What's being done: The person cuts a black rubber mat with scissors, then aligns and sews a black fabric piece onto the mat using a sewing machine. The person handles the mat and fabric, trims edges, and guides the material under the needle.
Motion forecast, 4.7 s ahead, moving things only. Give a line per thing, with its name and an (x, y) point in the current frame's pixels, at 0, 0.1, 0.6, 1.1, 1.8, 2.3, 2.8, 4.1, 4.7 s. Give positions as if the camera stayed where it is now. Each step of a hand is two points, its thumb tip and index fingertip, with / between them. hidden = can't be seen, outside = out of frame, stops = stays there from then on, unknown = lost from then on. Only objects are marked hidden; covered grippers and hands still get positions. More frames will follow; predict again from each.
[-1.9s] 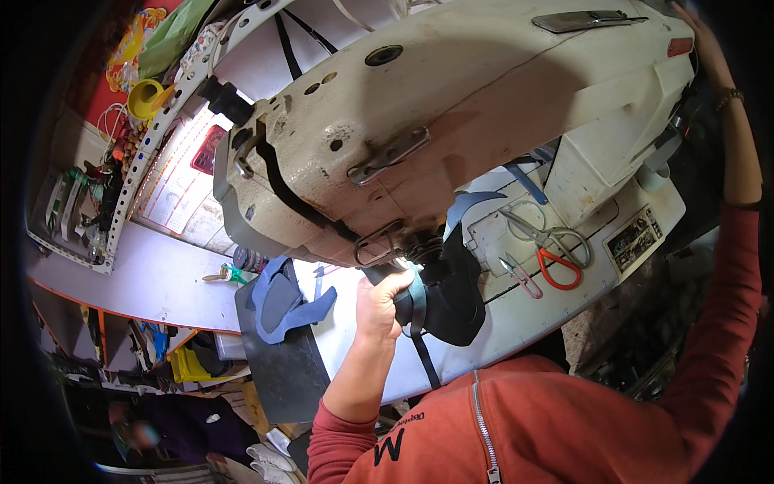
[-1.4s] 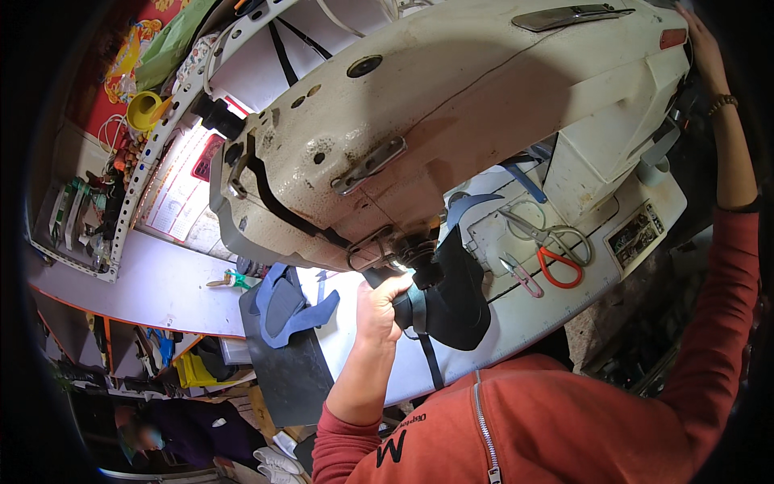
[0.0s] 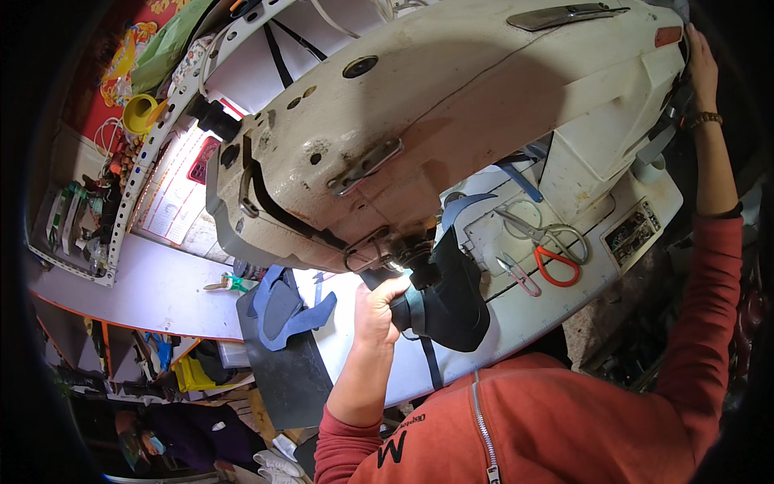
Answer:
black fabric shoe upper: (449, 300) (450, 300) (441, 299) (439, 298) (443, 296) (444, 296) (444, 313) (394, 363) (465, 353)
narrow black strap: (427, 345) (427, 345) (419, 348) (417, 347) (421, 346) (422, 342) (430, 354) (406, 370) (418, 353)
gray sewing machine handwheel: (682, 24) (683, 24) (689, 43) (689, 48) (685, 32) (688, 41) (689, 27) (692, 44) (692, 44)
left hand: (402, 283)/(394, 267) (403, 282)/(395, 267) (404, 283)/(403, 269) (403, 281)/(401, 267) (403, 281)/(400, 270) (404, 281)/(400, 268) (409, 296)/(404, 284) (387, 360)/(379, 338) (438, 327)/(433, 281)
right hand: (690, 31)/(686, 22) (692, 36)/(686, 30) (700, 63)/(706, 62) (657, 139)/(682, 118) (686, 27)/(688, 20) (693, 58)/(679, 50) unknown

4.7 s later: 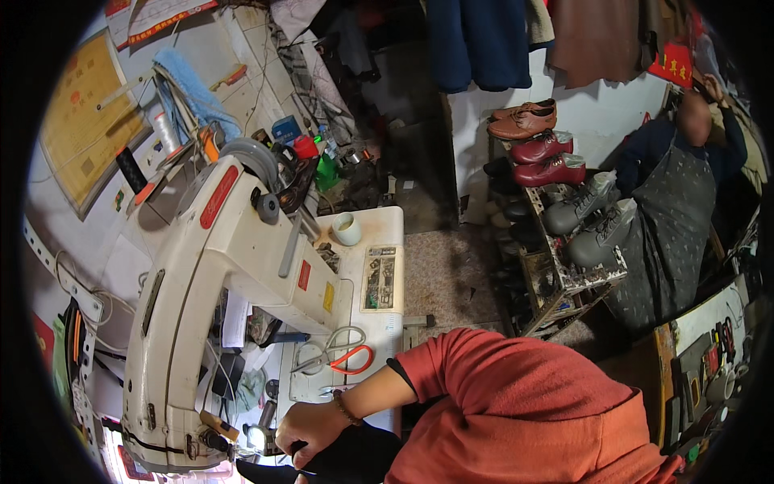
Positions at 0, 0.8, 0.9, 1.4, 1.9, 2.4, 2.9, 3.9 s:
black fabric shoe upper: (345, 460) (324, 448) (319, 447) (317, 447) (306, 450) (305, 454) (297, 435) (294, 437)
narrow black strap: outside (324, 466) (316, 467) (325, 472) (326, 471) (324, 478) (312, 465) (301, 462)
left hand: (308, 462)/(285, 443) (289, 464)/(279, 455) (282, 461)/(274, 453) (278, 457)/(268, 449) stops
right hand: (300, 463)/(299, 449) (275, 441)/(274, 427) (269, 436)/(268, 423) (270, 428)/(268, 419) (263, 440)/(256, 429) (265, 447)/(260, 439) (325, 476)/(323, 474) outside

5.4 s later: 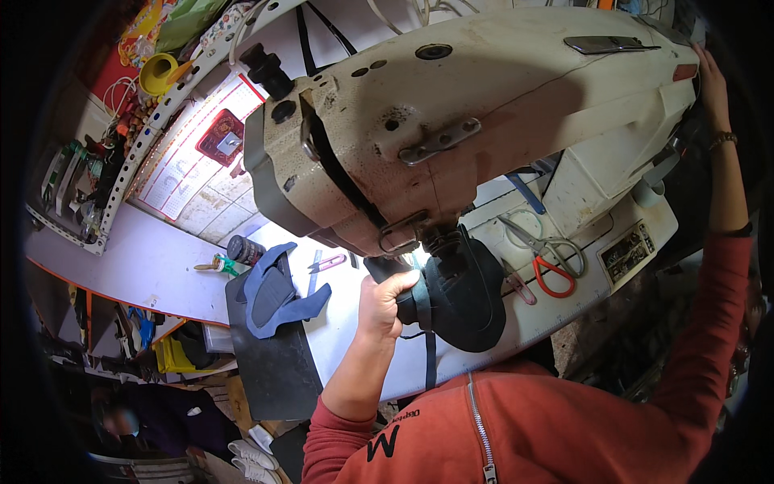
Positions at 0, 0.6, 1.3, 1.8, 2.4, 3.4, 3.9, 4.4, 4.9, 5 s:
black fabric shoe upper: (455, 299) (457, 298) (451, 291) (441, 284) (455, 294) (456, 299) (456, 292) (453, 291) stops
gray sewing machine handwheel: (699, 54) (697, 53) (699, 74) (703, 83) stops
left hand: (410, 279)/(411, 264) (408, 276)/(404, 264) (398, 277)/(399, 262) (385, 270)/(385, 258) (408, 273)/(409, 263) (412, 274)/(410, 266) (407, 275)/(409, 265) (406, 279)/(398, 261) (389, 282)/(394, 270) (389, 282)/(394, 271)
right hand: (698, 50)/(693, 34) (695, 45)/(686, 28) (698, 76)/(695, 66) (669, 130)/(684, 114) (680, 122)/(689, 114) (687, 158)/(698, 143) (687, 156)/(696, 142) (448, 225)/(441, 228) (409, 222)/(422, 222) (407, 219)/(410, 216)

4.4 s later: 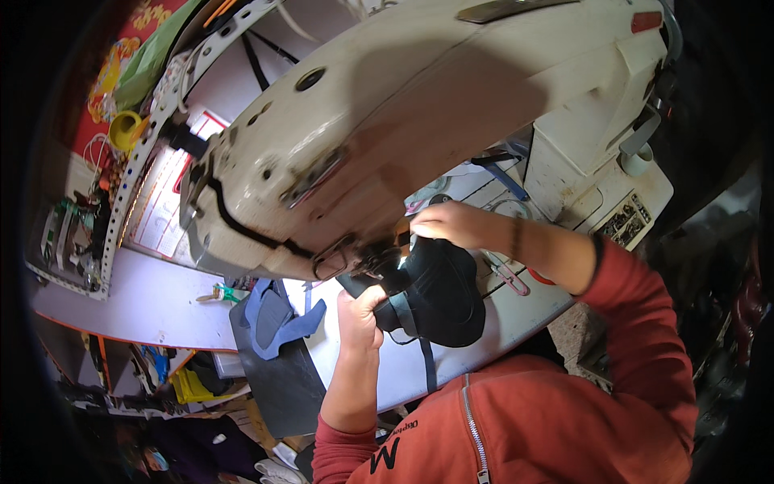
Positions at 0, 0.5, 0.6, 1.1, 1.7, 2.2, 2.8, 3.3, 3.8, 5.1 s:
right hand: (421, 229)/(417, 232) (383, 232)/(395, 229) (381, 228)/(383, 225) (387, 238)/(386, 241) (396, 228)/(383, 226) (378, 224)/(367, 218) (398, 227)/(404, 225) (415, 235)/(412, 237) (400, 216)/(404, 214) (392, 231)/(392, 241)

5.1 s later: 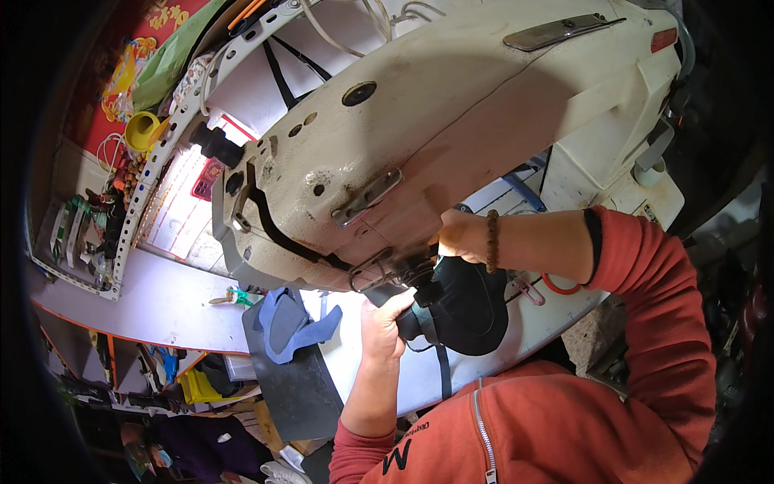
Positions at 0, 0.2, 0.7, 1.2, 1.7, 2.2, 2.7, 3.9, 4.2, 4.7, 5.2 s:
narrow black strap: (440, 347) (439, 348) (439, 348) (438, 348) (426, 348) (449, 353) (451, 350) (437, 346) (432, 348) (421, 354) (420, 353)
left hand: (409, 297)/(398, 280) (406, 293)/(403, 286) (409, 296)/(398, 279) (409, 296)/(400, 279) (394, 298)/(391, 282) (396, 301)/(381, 270) (398, 300)/(383, 280) (411, 290)/(403, 280) (409, 291)/(396, 270) stops
right hand: (414, 241)/(413, 250) (407, 238)/(403, 245) (429, 248)/(427, 247) (432, 248)/(428, 248) (438, 261)/(424, 259) (433, 260)/(433, 255) (421, 245)/(433, 237) (427, 235)/(420, 233) (420, 234)/(414, 232) stops

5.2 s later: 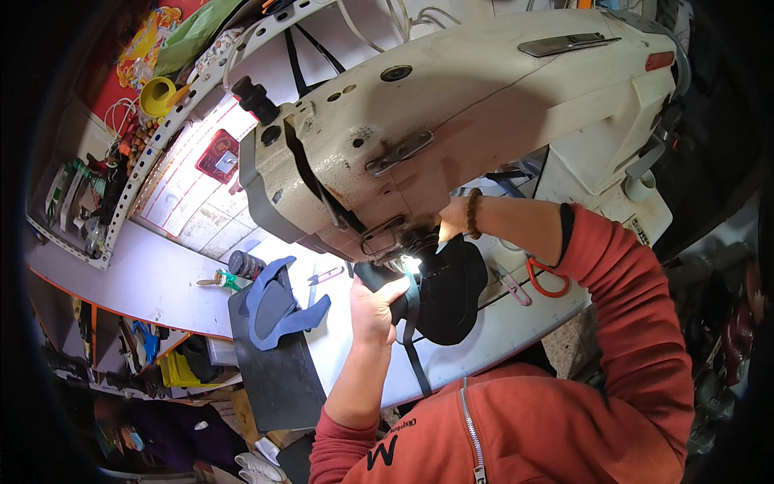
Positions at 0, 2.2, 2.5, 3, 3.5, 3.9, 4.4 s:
black fabric shoe upper: (444, 293) (452, 308) (456, 309) (458, 308) (446, 303) (434, 303) (427, 308)
narrow black strap: (409, 341) (426, 339) (427, 339) (423, 337) (423, 339) (425, 363) (421, 343)
left hand: (402, 283)/(386, 258) (399, 287)/(400, 272) (401, 286)/(399, 271) (398, 282)/(395, 267) (398, 290)/(393, 270) (416, 302)/(404, 285) (372, 280)/(370, 283)
right hand: (413, 231)/(406, 227) (437, 242)/(455, 240) (442, 238)/(450, 234) (428, 237)/(452, 236) (444, 239)/(443, 223) (443, 281)/(428, 264) (439, 289)/(425, 269)

